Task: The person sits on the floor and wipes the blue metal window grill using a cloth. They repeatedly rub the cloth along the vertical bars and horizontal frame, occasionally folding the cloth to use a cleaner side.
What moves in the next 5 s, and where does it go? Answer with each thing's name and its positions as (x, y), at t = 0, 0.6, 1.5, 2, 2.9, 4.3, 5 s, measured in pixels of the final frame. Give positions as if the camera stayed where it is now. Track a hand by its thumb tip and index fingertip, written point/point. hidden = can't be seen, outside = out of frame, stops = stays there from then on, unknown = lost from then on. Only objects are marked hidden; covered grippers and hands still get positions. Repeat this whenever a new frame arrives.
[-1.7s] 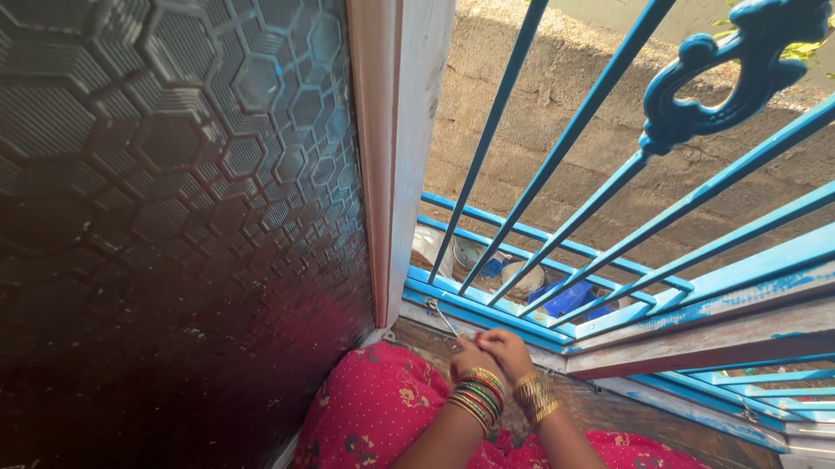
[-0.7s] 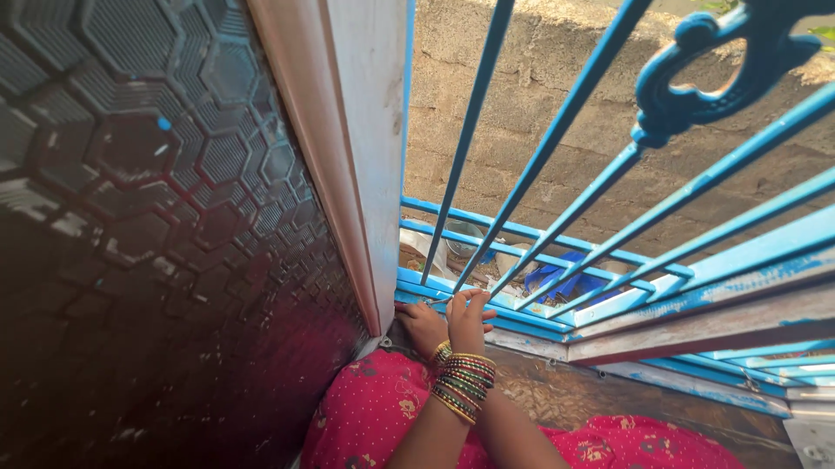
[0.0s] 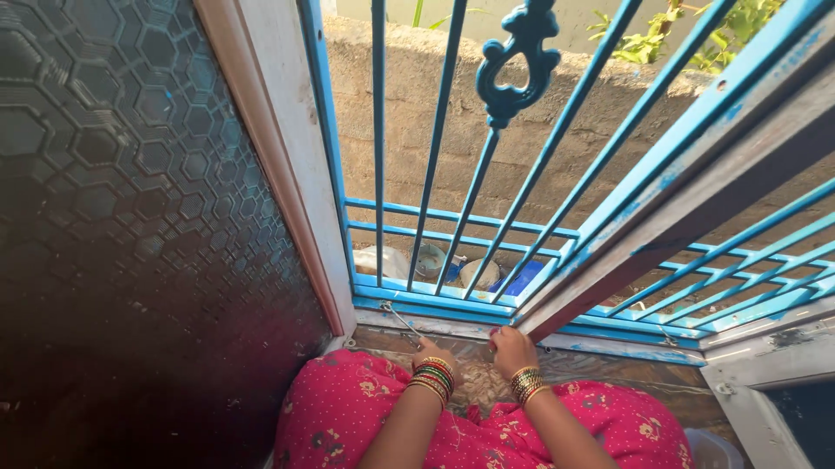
pale pink cloth: (493, 337) (438, 308) hidden hidden hidden hidden hidden
left hand: (460, 372)/(440, 351) (426, 272)/(406, 256) (438, 262)/(405, 253) (440, 263)/(409, 253) (443, 266)/(403, 253) (452, 260)/(402, 248) (443, 276)/(408, 251)
right hand: (497, 343)/(494, 342) (440, 313)/(440, 305) (458, 317)/(461, 317) (459, 318)/(460, 316) (412, 313)/(414, 305) (360, 303)/(353, 289) (467, 318)/(469, 308)

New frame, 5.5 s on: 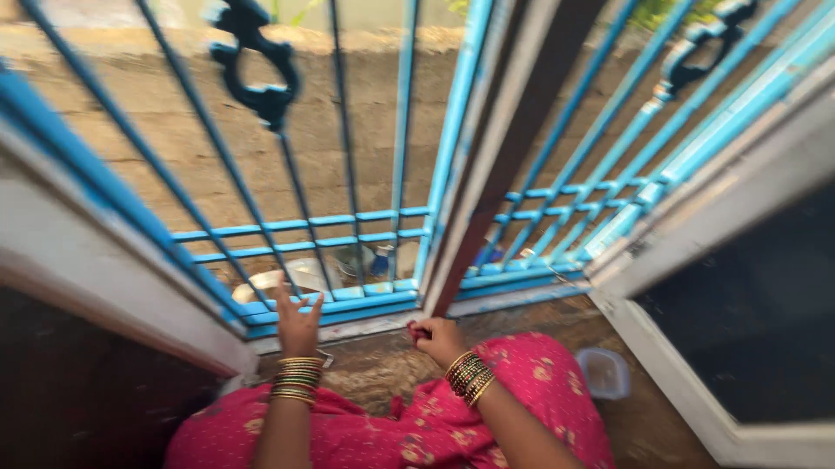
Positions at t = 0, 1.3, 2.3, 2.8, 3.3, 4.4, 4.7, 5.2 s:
pale pink cloth: (417, 334) (431, 417) (412, 360) (413, 363) (378, 307) (297, 330) (365, 335) (281, 323)
left hand: (324, 299)/(281, 276) (432, 400)/(425, 389) (394, 347)/(391, 346) (348, 327)/(328, 315) (303, 281)/(297, 272) (314, 275)/(295, 270) (316, 276)/(298, 267) (329, 277)/(283, 266)
right hand: (420, 338)/(416, 326) (443, 326)/(420, 329) (417, 346)/(413, 349) (416, 353)/(405, 344) (378, 324)/(375, 302) (312, 325)/(307, 313) (365, 319)/(359, 303) (281, 327)/(282, 324)

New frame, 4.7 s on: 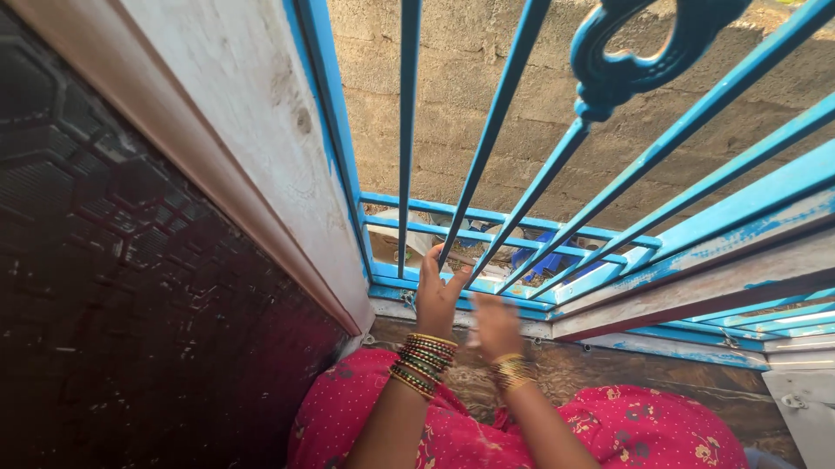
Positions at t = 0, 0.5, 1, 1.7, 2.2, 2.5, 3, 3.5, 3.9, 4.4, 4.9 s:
pale pink cloth: (474, 332) (392, 287) (428, 295) (481, 308) (502, 312) (514, 315) hidden hidden hidden (455, 309) (450, 303)
left hand: (469, 268)/(446, 247) (486, 276)/(435, 243) (481, 276)/(438, 244) (480, 284)/(439, 246) (484, 284)/(433, 249) (481, 284)/(439, 247) (492, 279)/(435, 245) (486, 277)/(433, 243) (479, 280)/(441, 244) (457, 270)/(447, 252) (458, 274)/(444, 254)
right hand: (479, 316)/(477, 296) (392, 292)/(391, 288) (487, 311)/(486, 304) (487, 320)/(481, 299) (464, 318)/(471, 298) (515, 333)/(511, 306) (429, 300)/(431, 293) (386, 295)/(375, 283) (441, 306)/(431, 289) (461, 326)/(446, 308) (440, 326)/(439, 305)

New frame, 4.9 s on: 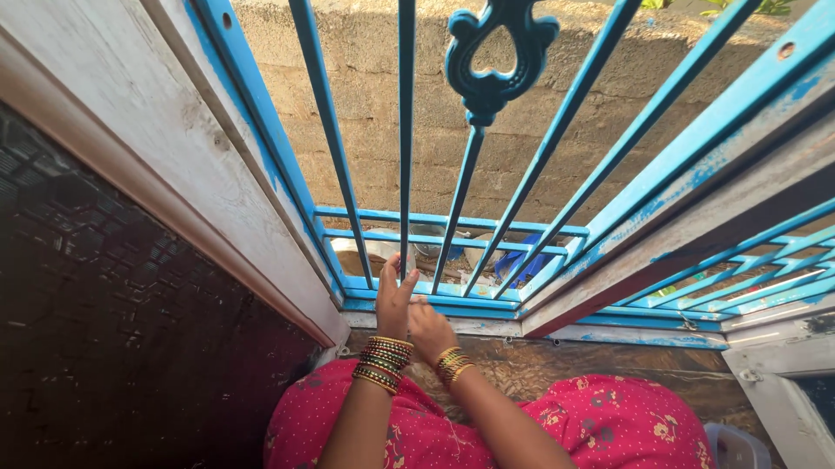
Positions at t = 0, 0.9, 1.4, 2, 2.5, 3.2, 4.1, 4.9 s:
pale pink cloth: (417, 302) (500, 316) (503, 319) (507, 321) (502, 339) (509, 333) (677, 378) (585, 375)
metal window stay hook: (371, 313) (371, 313) hidden hidden (380, 325) (392, 330) stops
left hand: (413, 271)/(401, 255) (417, 270)/(400, 253) (414, 268)/(401, 254) (416, 283)/(396, 264) (422, 336)/(395, 331) (500, 367)/(487, 376) (383, 303)/(387, 306) (449, 240)/(459, 247)
right hand: (410, 325)/(407, 306) (482, 333)/(494, 310) (375, 325)/(378, 308) (509, 335)/(502, 318) (509, 333)/(499, 316) (515, 335)/(516, 314) (681, 377)/(686, 362) (588, 373)/(585, 352)

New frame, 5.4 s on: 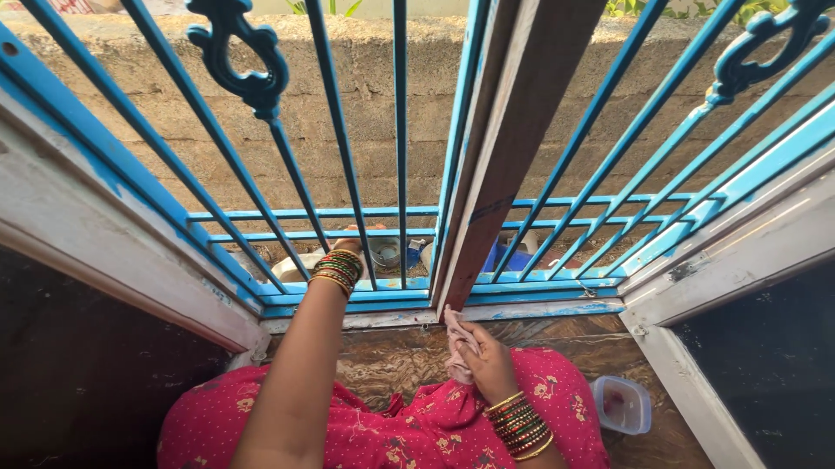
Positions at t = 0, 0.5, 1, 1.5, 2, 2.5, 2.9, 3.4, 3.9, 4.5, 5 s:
pale pink cloth: (458, 345) (455, 347) (453, 350) (454, 347) (453, 346) (452, 342) (372, 336) (263, 310) (288, 307) (318, 305) (374, 306)
left hand: (375, 250)/(369, 256) (384, 246)/(376, 248) (370, 258)/(374, 261) (374, 255)/(373, 265) (360, 256)/(365, 256) (308, 273)/(310, 269) (263, 266)/(269, 276) (266, 256)/(257, 252) (261, 249)/(249, 243) (270, 253)/(258, 243) (271, 257)/(267, 247)
right hand: (459, 344)/(456, 326) (454, 347)/(452, 328) (452, 347)/(450, 329) (453, 346)/(451, 328) (451, 346)/(449, 328) (450, 343)/(452, 322) (381, 332)/(384, 326) (265, 302)/(268, 286) (258, 295)/(264, 270) (326, 312)/(318, 302) (381, 313)/(371, 300)

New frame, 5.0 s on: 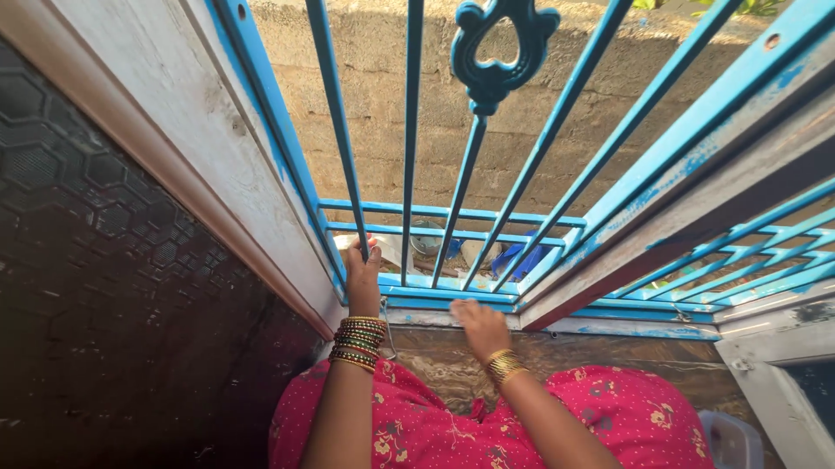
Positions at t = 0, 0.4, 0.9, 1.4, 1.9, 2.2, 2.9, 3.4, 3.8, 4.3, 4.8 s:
pale pink cloth: (459, 310) (422, 318) (454, 319) (447, 318) (440, 318) (514, 324) (513, 328) (503, 327) (472, 330) (354, 319) (388, 311)
metal window stay hook: (388, 330) (388, 330) (388, 330) (388, 330) (387, 322) (386, 317) (385, 307) (391, 313) (386, 305) (387, 298) (390, 293)
left hand: (377, 250)/(370, 239) (385, 253)/(366, 238) (387, 257)/(372, 240) (399, 255)/(369, 238) (393, 256)/(372, 240) (386, 264)/(355, 251) (410, 323)/(372, 305) (428, 336)/(413, 328) (422, 295)/(415, 302) (429, 284)/(430, 279) (427, 277)/(424, 291)
right hand: (467, 318)/(456, 304) (437, 327)/(430, 317) (459, 328)/(455, 321) (454, 329)/(462, 326) (449, 327)/(442, 313) (507, 338)/(517, 314) (504, 346)/(515, 318) (495, 349)/(507, 318) (461, 353)/(469, 319) (362, 332)/(357, 312) (396, 326)/(393, 318)

